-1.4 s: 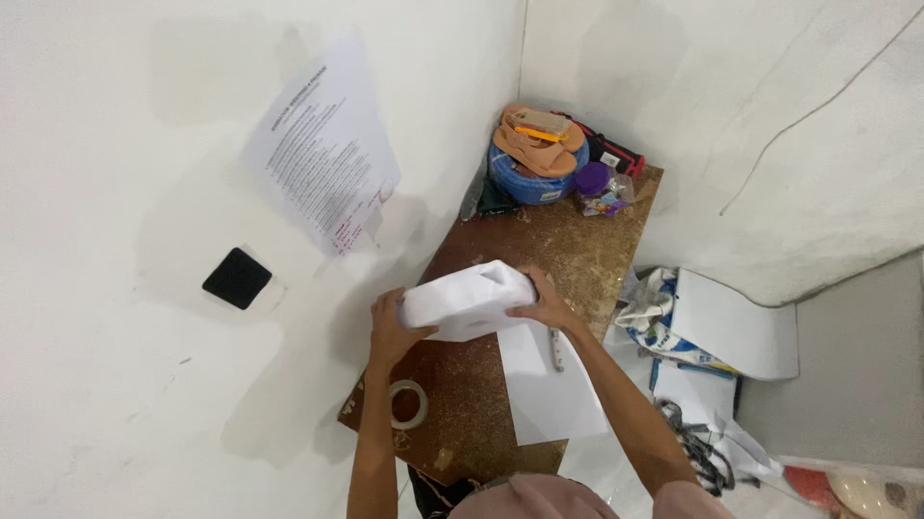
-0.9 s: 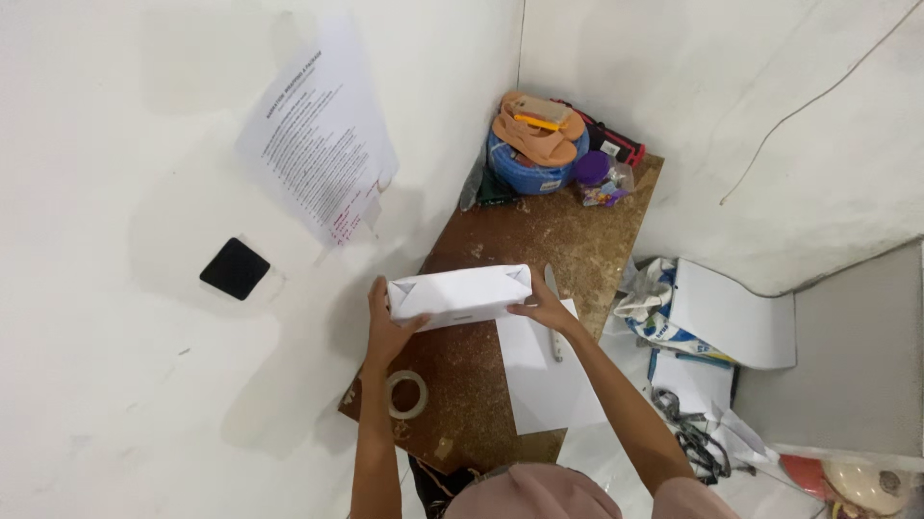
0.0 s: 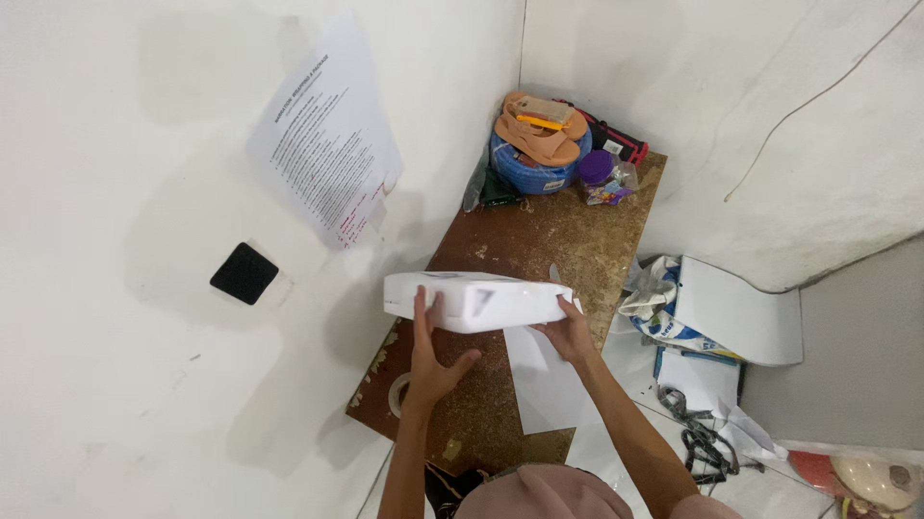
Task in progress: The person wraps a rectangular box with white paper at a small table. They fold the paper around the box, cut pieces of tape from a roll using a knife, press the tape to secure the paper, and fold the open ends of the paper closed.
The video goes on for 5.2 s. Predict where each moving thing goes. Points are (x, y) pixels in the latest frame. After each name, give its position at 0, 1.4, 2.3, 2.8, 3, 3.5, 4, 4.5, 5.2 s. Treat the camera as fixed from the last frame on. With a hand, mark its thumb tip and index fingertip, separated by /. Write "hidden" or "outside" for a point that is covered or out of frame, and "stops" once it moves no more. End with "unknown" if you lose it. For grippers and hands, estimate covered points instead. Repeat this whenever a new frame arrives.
box wrapped in white paper: (476, 301) (446, 318) (445, 308) (472, 314) (472, 319) (493, 307) (482, 315) stops
left hand: (475, 354)/(411, 297) (424, 347)/(387, 296) (410, 332)/(384, 318) (468, 335)/(446, 299) (481, 340)/(465, 301) (480, 349)/(457, 309) (503, 336)/(468, 297) (484, 312)/(472, 291) (489, 314)/(474, 293)
right hand: (558, 296)/(545, 282) (479, 324)/(477, 284) (501, 310)/(503, 282) (533, 306)/(533, 286) (535, 319)/(521, 312) (549, 294)/(562, 278) (501, 289)/(508, 286) (501, 292)/(506, 289) (526, 282)/(526, 279)

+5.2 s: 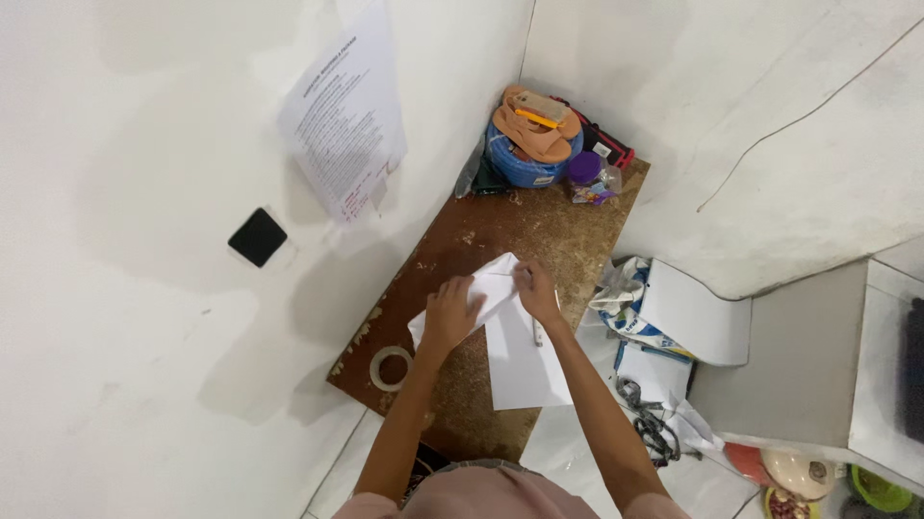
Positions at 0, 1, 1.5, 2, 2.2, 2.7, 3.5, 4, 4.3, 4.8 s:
box wrapped in white paper: (471, 298) (462, 316) (465, 313) (463, 305) (467, 300) (487, 285) (486, 283) (493, 271) (506, 251) (479, 264)
left hand: (481, 300)/(468, 278) (474, 337)/(473, 284) (445, 334)/(394, 288) (413, 308)/(408, 303) (409, 302)/(408, 296) (428, 318)/(427, 309) (449, 327)/(407, 290) (452, 318)/(419, 266) (472, 321)/(434, 265) (428, 285)/(387, 295)
right hand: (517, 273)/(517, 270) (506, 294)/(504, 287) (503, 281)/(501, 280) (490, 284)/(495, 280) (500, 274)/(500, 263) (531, 305)/(522, 291) (508, 316)/(517, 276) (535, 253)/(519, 255) (546, 258)/(521, 261) (524, 286)/(539, 275)

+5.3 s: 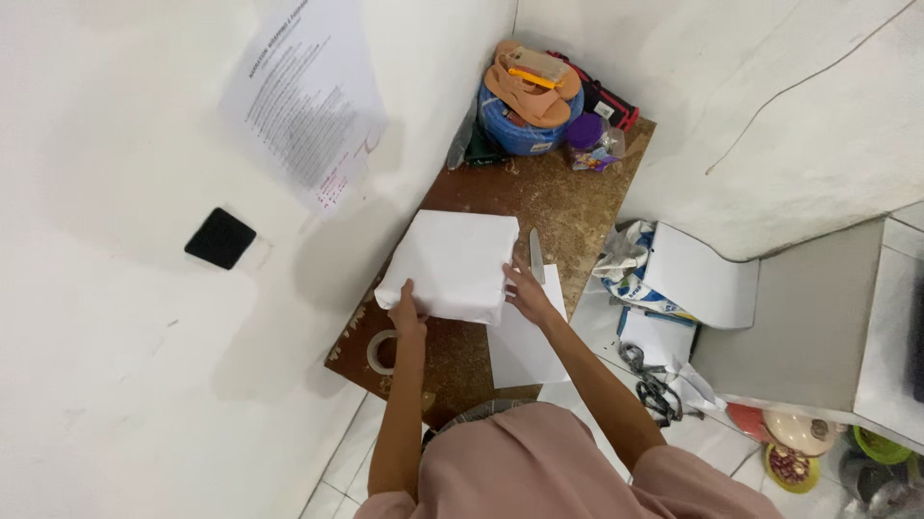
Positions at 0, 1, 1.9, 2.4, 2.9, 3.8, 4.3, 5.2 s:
roll of clear tape: (385, 352) (388, 349) (458, 307) (474, 301) (478, 305) (466, 302) stops
left hand: (410, 278)/(412, 293) (419, 322)/(370, 303) (466, 341)/(442, 286) (471, 339)/(459, 281) (476, 338)/(464, 285) (473, 341)/(456, 281) (468, 340)/(462, 283) (479, 340)/(454, 268)
right hand: (505, 264)/(512, 253) (509, 278)/(508, 268) (487, 313)/(456, 277) (498, 317)/(489, 282) (502, 314)/(496, 289) (488, 303)/(490, 288) (497, 295)/(493, 285) (491, 288)/(498, 283)

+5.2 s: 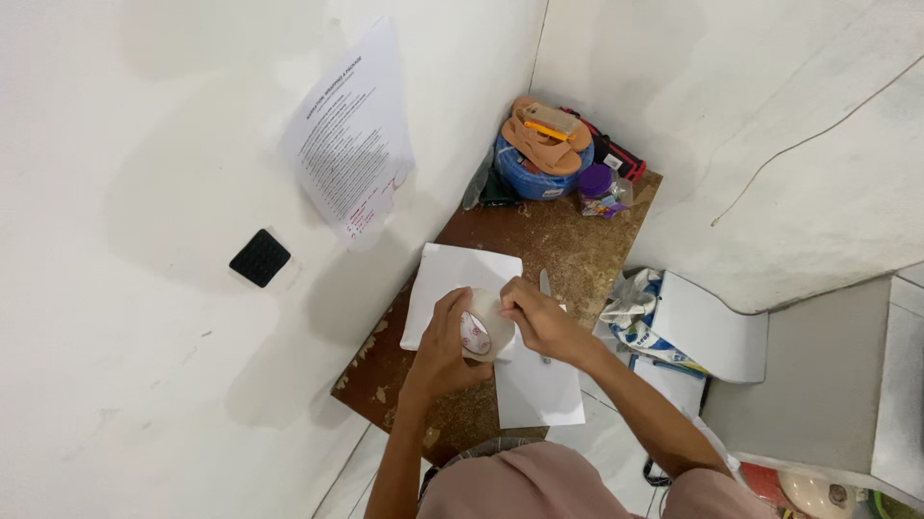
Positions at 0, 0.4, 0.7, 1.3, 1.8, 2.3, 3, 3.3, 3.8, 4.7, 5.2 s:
roll of clear tape: (485, 326) (484, 327) (482, 325) (486, 328) (488, 328) (493, 330) (496, 340) (498, 338) (498, 335) (470, 327) (466, 328)
kitchen knife: (546, 287) (546, 287) (546, 287) (546, 287) (546, 287) (546, 287) (546, 287) (546, 287) (568, 298) (542, 298) (531, 301)
left hand: (490, 365)/(469, 293) (502, 366)/(469, 289) (503, 366)/(465, 290) (507, 353)/(470, 300) (508, 363)/(470, 289) (517, 352)/(481, 300) (515, 372)/(490, 295) (516, 368)/(491, 293) (513, 366)/(491, 290) (488, 357)/(464, 282) (482, 356)/(461, 281)
right hand: (504, 313)/(511, 309) (509, 303)/(503, 298) (507, 299)/(501, 296) (510, 285)/(507, 286) (499, 279)/(498, 280) (506, 275)/(503, 278) (496, 276)/(494, 274) (522, 271)/(537, 250) (543, 325)/(556, 324) (580, 317)/(581, 306) (563, 316)/(569, 307)

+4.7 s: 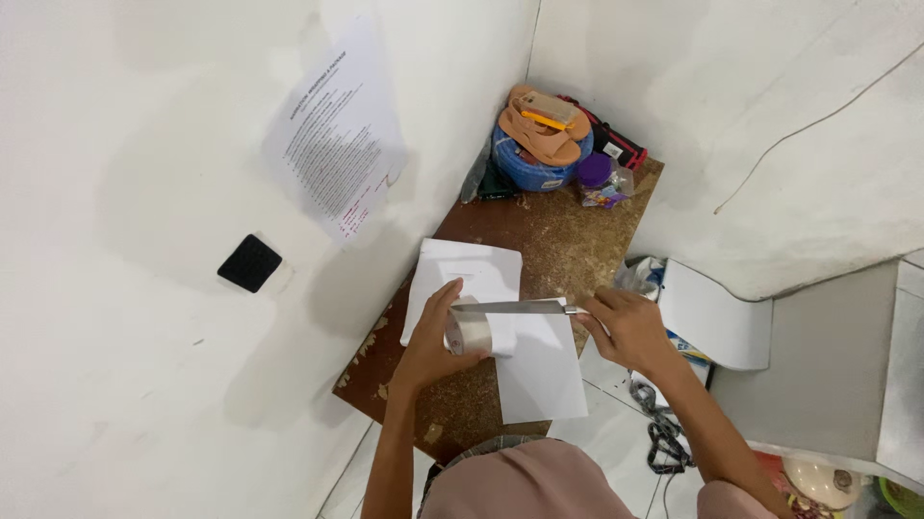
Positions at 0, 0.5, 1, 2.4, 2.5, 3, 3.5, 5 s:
box wrapped in white paper: (463, 287) (463, 287) (463, 287) (467, 294) (468, 288) (468, 288) (468, 288) (473, 313)
roll of clear tape: (468, 327) (463, 328) (456, 328) (412, 380) stops
kitchen knife: (531, 307) (519, 310) (527, 304) (547, 286) stops
piece of clear tape: hidden hidden hidden (521, 311) (503, 299) (492, 312) (528, 292) (565, 272)
left hand: (487, 357)/(461, 282) (481, 356)/(457, 281) (473, 355)/(445, 281) (443, 336)/(427, 321) (457, 326)/(451, 315) (489, 325)/(487, 316) (432, 310)/(415, 297) (504, 341)/(492, 291)
right hand: (579, 315)/(580, 304) (562, 315)/(568, 305) (575, 309)/(574, 296) (521, 318)/(529, 306) (510, 311)/(509, 297) (499, 311)/(498, 308) (528, 301)/(528, 286) (533, 301)/(576, 264)

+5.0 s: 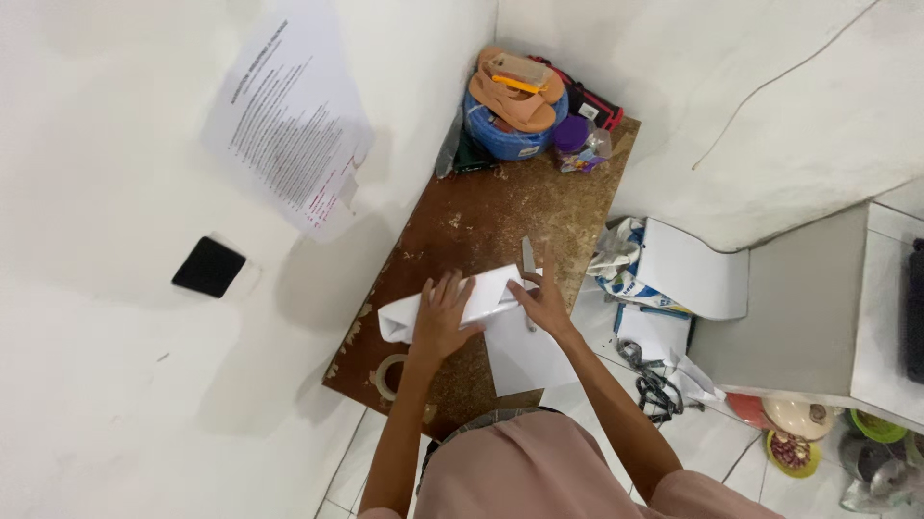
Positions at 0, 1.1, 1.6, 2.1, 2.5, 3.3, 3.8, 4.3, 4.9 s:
box wrapped in white paper: (452, 303) (441, 296) (445, 301) (444, 264) (428, 282) stops
piece of clear tape: (543, 252) (489, 245) (528, 228) (516, 263) (500, 266) (502, 264) hidden hidden hidden
left hand: (486, 327)/(469, 278) (476, 304)/(467, 264) (473, 320)/(497, 295) (474, 322)/(463, 310) (462, 331)/(451, 332) (454, 318)/(428, 312) (450, 313)/(431, 309) (453, 309)/(433, 306) (455, 305)/(432, 308)
right hand: (513, 284)/(553, 243) (502, 281)/(497, 242) (507, 270)/(534, 220) (490, 302)/(516, 260) (476, 314)/(505, 268) (482, 304)/(504, 262) (491, 303)/(495, 300) (480, 307)/(489, 305) (483, 307)/(490, 306)

